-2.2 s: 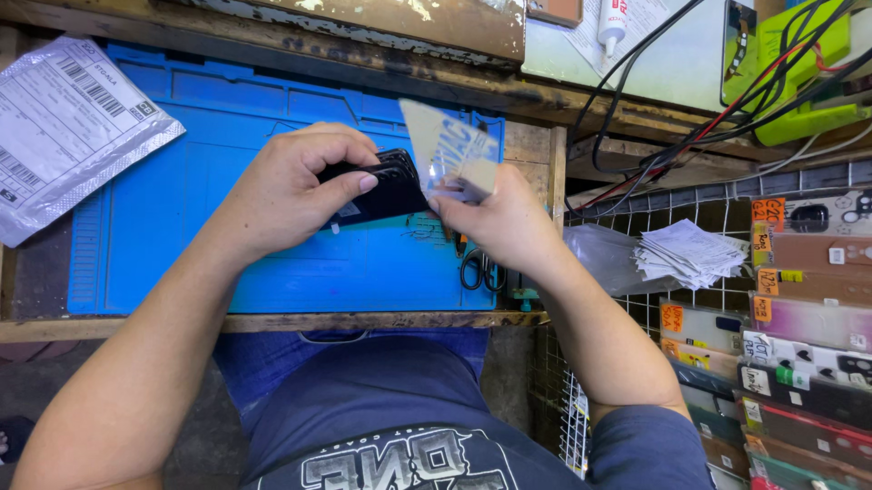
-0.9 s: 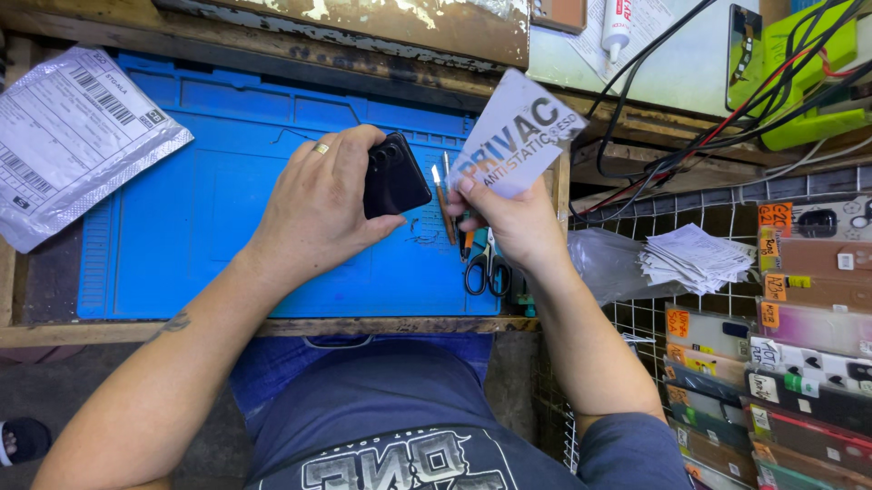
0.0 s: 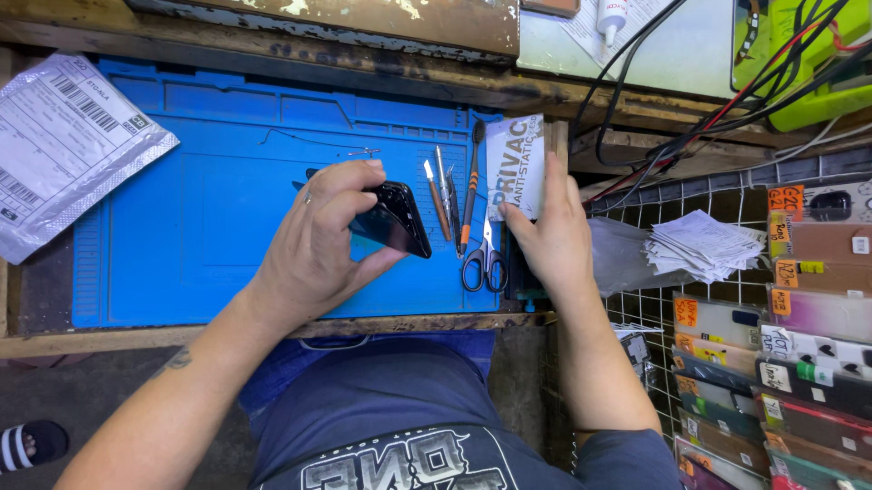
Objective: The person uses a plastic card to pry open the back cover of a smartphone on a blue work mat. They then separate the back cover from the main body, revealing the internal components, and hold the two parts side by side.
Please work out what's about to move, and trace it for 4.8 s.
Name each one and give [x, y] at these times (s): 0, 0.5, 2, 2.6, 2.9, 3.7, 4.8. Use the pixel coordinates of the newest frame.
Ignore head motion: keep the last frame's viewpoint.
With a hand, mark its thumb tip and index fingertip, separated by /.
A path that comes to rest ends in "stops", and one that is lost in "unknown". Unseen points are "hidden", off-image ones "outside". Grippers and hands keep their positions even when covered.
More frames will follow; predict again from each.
black smartphone: [381, 218] [405, 218] [335, 236] [321, 240] [341, 239] [371, 231] [353, 235]
plastic card printed PRIVACY ANTI-STATIC: [516, 167] [471, 161] stops
left hand: [405, 251]/[368, 199] [414, 253]/[405, 201] [333, 284]/[299, 187] [330, 311]/[267, 232] [377, 311]/[305, 256] [356, 314]/[320, 270] [336, 250]/[335, 243]
right hand: [506, 209]/[555, 152] [485, 215]/[502, 177] [376, 259]/[336, 187] [366, 252]/[327, 185] [393, 284]/[392, 233] [406, 295]/[405, 230] [395, 303]/[394, 236]

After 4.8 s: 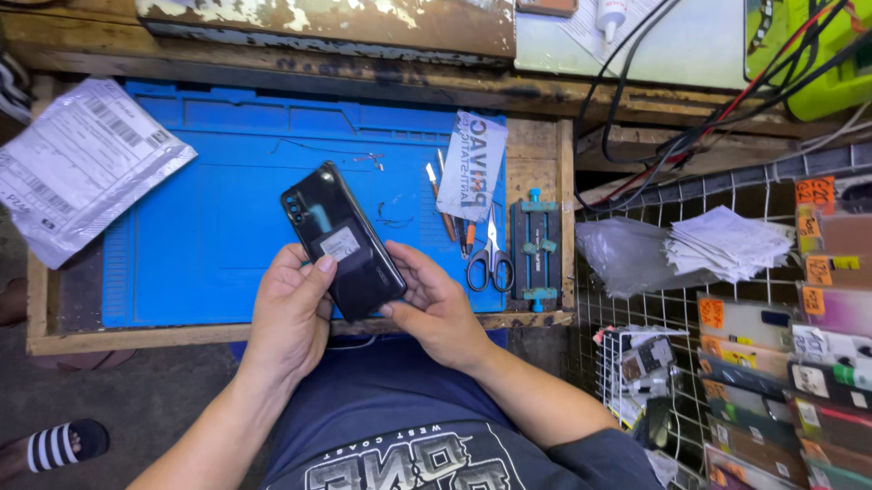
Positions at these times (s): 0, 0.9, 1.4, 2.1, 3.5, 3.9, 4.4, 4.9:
black smartphone: [343, 242] [341, 248] [344, 244] [345, 241] [327, 268] [320, 263] [335, 245] [400, 332]
left hand: [327, 258]/[327, 250] [336, 275]/[328, 241] [345, 270]/[314, 227] [381, 309]/[364, 254] [326, 257]/[286, 206] [322, 250]/[269, 203] [256, 249]/[270, 212] [373, 348]/[403, 303]
right hand: [384, 309]/[383, 243] [412, 289]/[410, 251] [404, 287]/[402, 254] [398, 278]/[399, 248] [380, 320]/[375, 291] [382, 316]/[366, 281] [416, 278]/[405, 255] [432, 276]/[413, 269]

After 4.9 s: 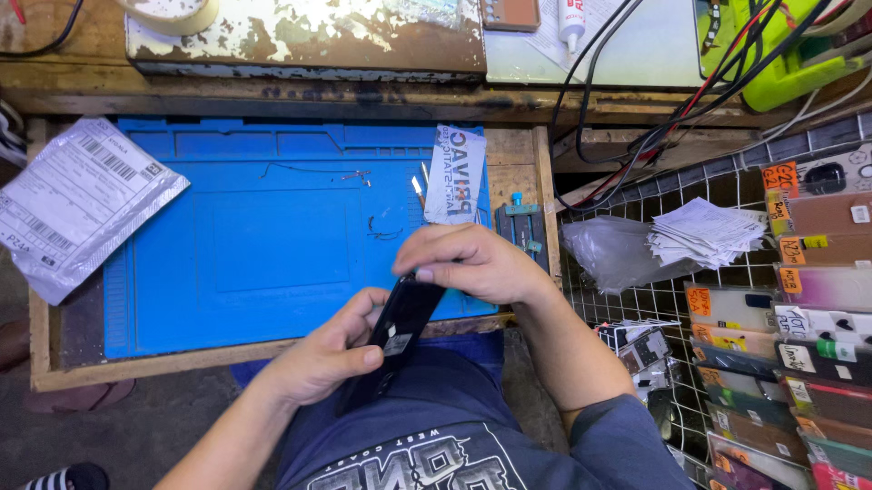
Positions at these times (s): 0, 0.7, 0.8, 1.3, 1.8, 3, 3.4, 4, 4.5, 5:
black smartphone: [396, 338] [398, 344] [399, 345] [397, 349] [398, 353] [402, 360] [403, 362] [397, 337] [355, 295] [359, 284]
left hand: [371, 355]/[398, 310] [393, 350]/[388, 269] [393, 352]/[389, 269] [401, 365]/[392, 274] [409, 382]/[396, 284] [418, 400]/[401, 293] [418, 400]/[404, 296] [403, 371]/[394, 276] [340, 241]/[385, 248] [348, 234]/[382, 239]
right hand: [424, 279]/[404, 274] [403, 292]/[393, 280] [401, 295]/[392, 283] [400, 315]/[396, 290] [408, 323]/[406, 305] [415, 348]/[421, 328] [415, 348]/[422, 330] [416, 326]/[407, 299] [402, 290]/[369, 241] [399, 278]/[378, 227]

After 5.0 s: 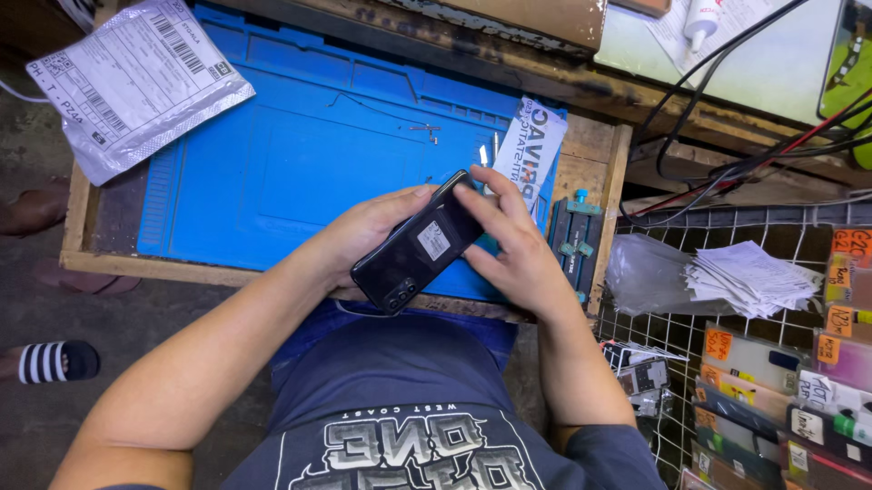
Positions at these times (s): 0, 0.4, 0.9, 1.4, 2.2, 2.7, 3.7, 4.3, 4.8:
black smartphone: [421, 244] [442, 245] [457, 242] [473, 243] [484, 242] [483, 239] [416, 210] [410, 225] [420, 216]
left hand: [424, 189]/[455, 204] [442, 227]/[460, 187] [460, 261]/[466, 180] [467, 280]/[482, 186] [462, 299]/[483, 194] [464, 294]/[486, 190] [432, 263]/[423, 154] [423, 270]/[414, 180] [421, 268]/[434, 160]
right hand: [462, 248]/[459, 191] [486, 227]/[510, 164] [486, 245]/[506, 209] [490, 271]/[504, 243] [492, 294]/[508, 272] [494, 291]/[510, 269] [543, 221]/[548, 205] [485, 177]/[486, 159] [489, 181]/[486, 164]

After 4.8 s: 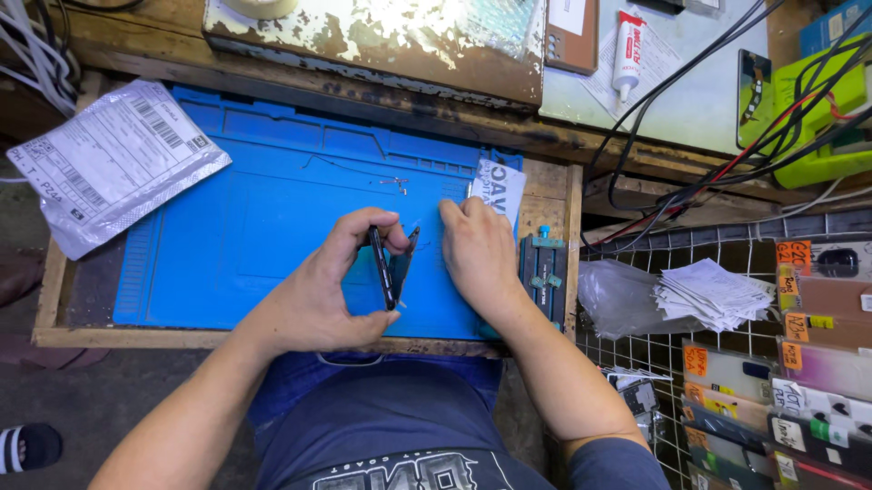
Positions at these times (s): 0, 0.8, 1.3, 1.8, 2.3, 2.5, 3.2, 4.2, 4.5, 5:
black smartphone: [388, 269] [379, 241] [385, 246] [387, 250] [381, 253] [381, 254] [383, 253] [390, 251] stops
plastic card printed PRIVACY ANTI-STATIC: [499, 189] [499, 189] [499, 189] [433, 210] [389, 252] stops
left hand: [393, 318]/[397, 218] [380, 301]/[396, 186] [380, 304]/[406, 190] [365, 305]/[412, 193] [366, 299]/[428, 193] [370, 298]/[441, 202] [375, 293]/[440, 194] [395, 283]/[441, 184] [399, 282]/[443, 187] [401, 278]/[441, 185]
right hand: [452, 229]/[447, 214] [450, 233]/[450, 212] [442, 252]/[446, 216] [449, 257]/[434, 243] [430, 265]/[398, 251] [436, 265]/[397, 249] [428, 261]/[400, 246] [414, 264]/[430, 240] [419, 261]/[432, 245] [420, 258]/[432, 242]

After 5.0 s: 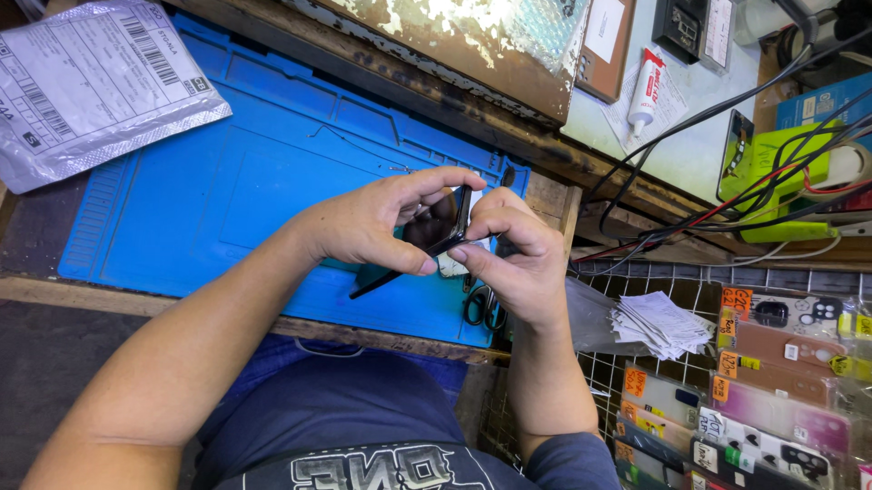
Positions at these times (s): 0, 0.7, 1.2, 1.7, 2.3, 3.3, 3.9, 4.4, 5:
black smartphone: [424, 235] [405, 210] [391, 183] [391, 174] [397, 178] [403, 181] stops
left hand: [430, 271]/[484, 184] [395, 188]/[448, 131] [366, 149]/[422, 98] [361, 134]/[412, 81] [375, 147]/[406, 82] [388, 155]/[410, 84] stops
right hand: [453, 254]/[470, 241] [437, 185]/[451, 146] [432, 177]/[443, 136] [418, 213]/[432, 145] [373, 247]/[422, 146] [374, 252]/[426, 151] stops

